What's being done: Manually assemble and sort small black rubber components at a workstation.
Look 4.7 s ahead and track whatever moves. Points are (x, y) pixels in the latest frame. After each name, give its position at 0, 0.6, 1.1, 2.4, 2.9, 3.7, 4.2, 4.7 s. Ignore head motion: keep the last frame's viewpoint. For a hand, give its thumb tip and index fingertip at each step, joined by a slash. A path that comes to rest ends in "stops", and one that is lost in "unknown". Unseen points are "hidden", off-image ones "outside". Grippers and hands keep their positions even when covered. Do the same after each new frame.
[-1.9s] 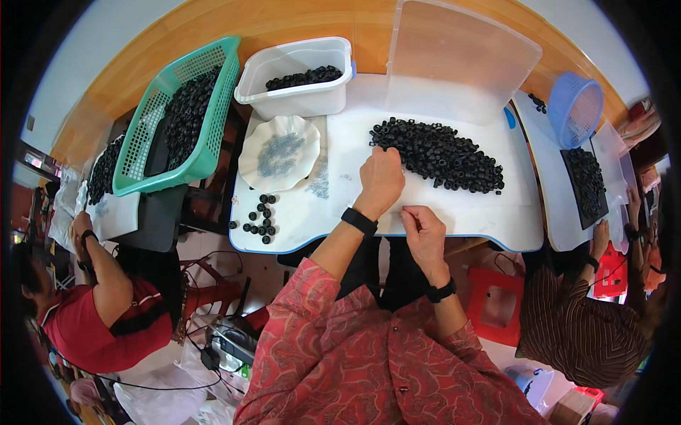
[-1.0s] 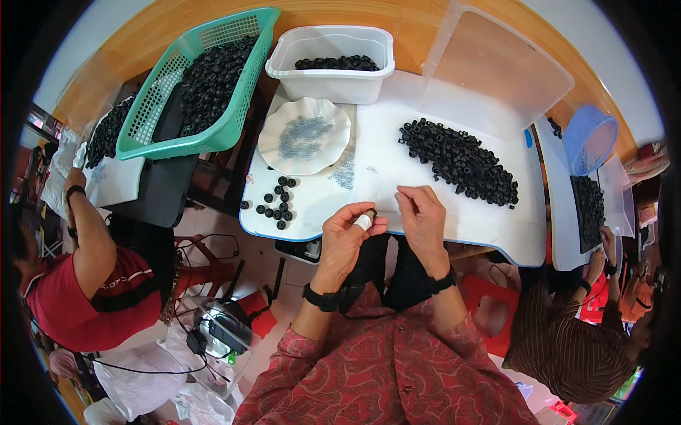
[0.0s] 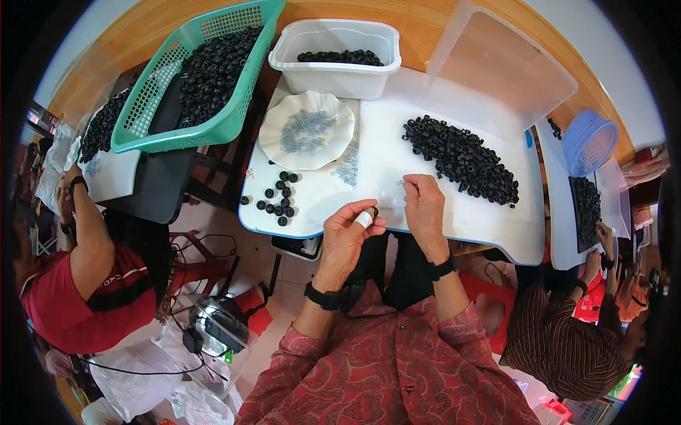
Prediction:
round black rubber cap: (373, 211) (396, 202) (395, 200) (394, 199) (399, 209) (398, 212) stops
tiny metal spring clip: (401, 183) (401, 197) (400, 198) hidden hidden hidden hidden hidden
left hand: (368, 213)/(374, 202) (392, 208)/(395, 188) (390, 202)/(395, 195) (388, 197)/(396, 189) (391, 206)/(401, 198) (389, 209)/(398, 203) (390, 214)/(397, 207) (390, 215)/(398, 208)
right hand: (408, 183)/(408, 179) (410, 197)/(404, 197) (408, 202)/(409, 200) (418, 205)/(417, 202) (413, 214)/(412, 210) (408, 218)/(409, 214) (407, 223)/(407, 219) (410, 224)/(410, 223)

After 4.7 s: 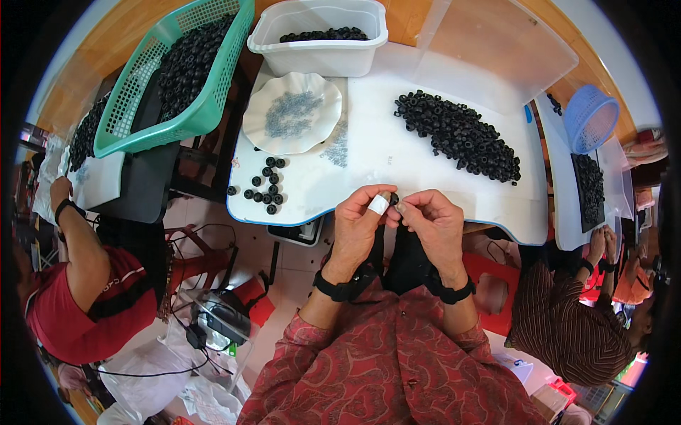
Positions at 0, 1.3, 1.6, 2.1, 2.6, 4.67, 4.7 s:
round black rubber cap: (394, 199) (393, 202) (391, 203) (387, 202) (387, 201) (409, 204) (409, 204)
small black rubber insert: hidden hidden hidden (394, 214) hidden (413, 201) (414, 201)
left hand: (385, 197)/(393, 189) (385, 200)/(394, 193) (383, 201)/(393, 194) (375, 198)/(386, 193) (382, 202)/(389, 195) (399, 206)/(407, 196) (399, 206)/(407, 196)

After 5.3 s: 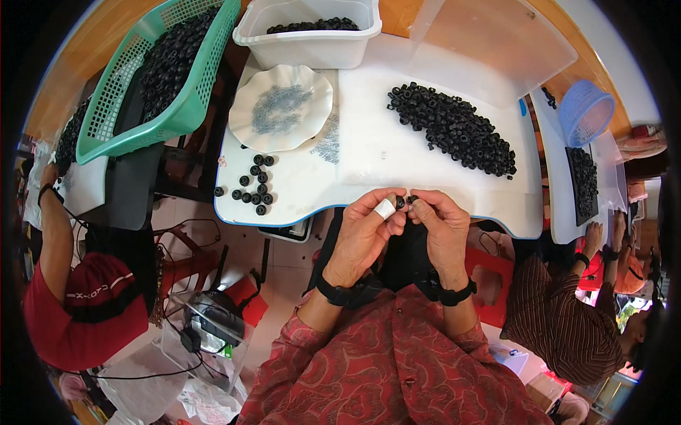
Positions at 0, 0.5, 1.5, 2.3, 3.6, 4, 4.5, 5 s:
round black rubber cap: (399, 202) (397, 201) (399, 206) (397, 215) (404, 220) (406, 220) (412, 225) (421, 235)
left hand: (390, 201)/(401, 191) (387, 199)/(398, 188) (390, 205)/(396, 191) (387, 214)/(388, 200) (393, 218)/(397, 207) (405, 242)/(405, 199) (413, 248)/(409, 204) (422, 255)/(423, 213)
right hand: (417, 203)/(414, 192) (412, 206)/(412, 198) (408, 211)/(412, 203) (404, 223)/(401, 206) (401, 231)/(402, 212) (404, 233)/(406, 212) (409, 234)/(412, 220) (420, 247)/(421, 228)

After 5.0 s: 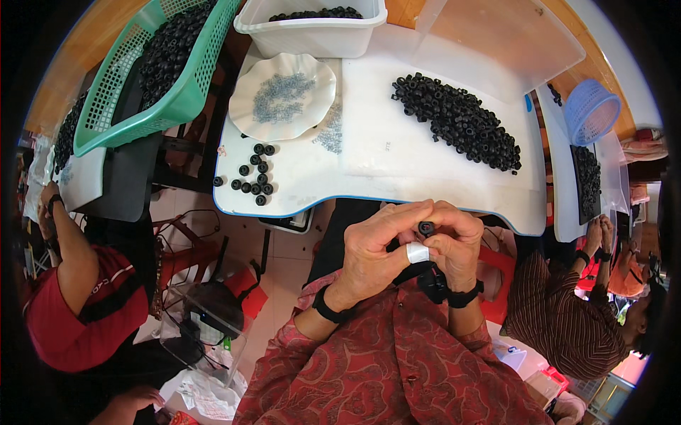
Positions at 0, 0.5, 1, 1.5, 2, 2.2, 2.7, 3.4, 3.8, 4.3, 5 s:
round black rubber cap: (426, 228) (418, 219) (413, 215) (413, 212) (416, 211) (413, 210) (409, 207) (411, 214) stops
left hand: (426, 249)/(428, 206) (422, 240)/(419, 196) (406, 213)/(409, 190) (402, 212)/(412, 198) (405, 217)/(413, 198) (404, 217)/(413, 197) (400, 214)/(408, 194) (405, 222)/(409, 200) (404, 224)/(409, 204) (406, 227)/(412, 208) (406, 225)/(411, 210)
right hand: (424, 240)/(425, 221) (418, 229)/(419, 211) (410, 228)/(415, 202) (414, 222)/(422, 213) (422, 219)/(426, 211) (422, 217)/(426, 207) (418, 218)/(422, 204) (418, 220)/(425, 211) (417, 221)/(423, 211) (417, 227)/(424, 216) (422, 224)/(424, 219)

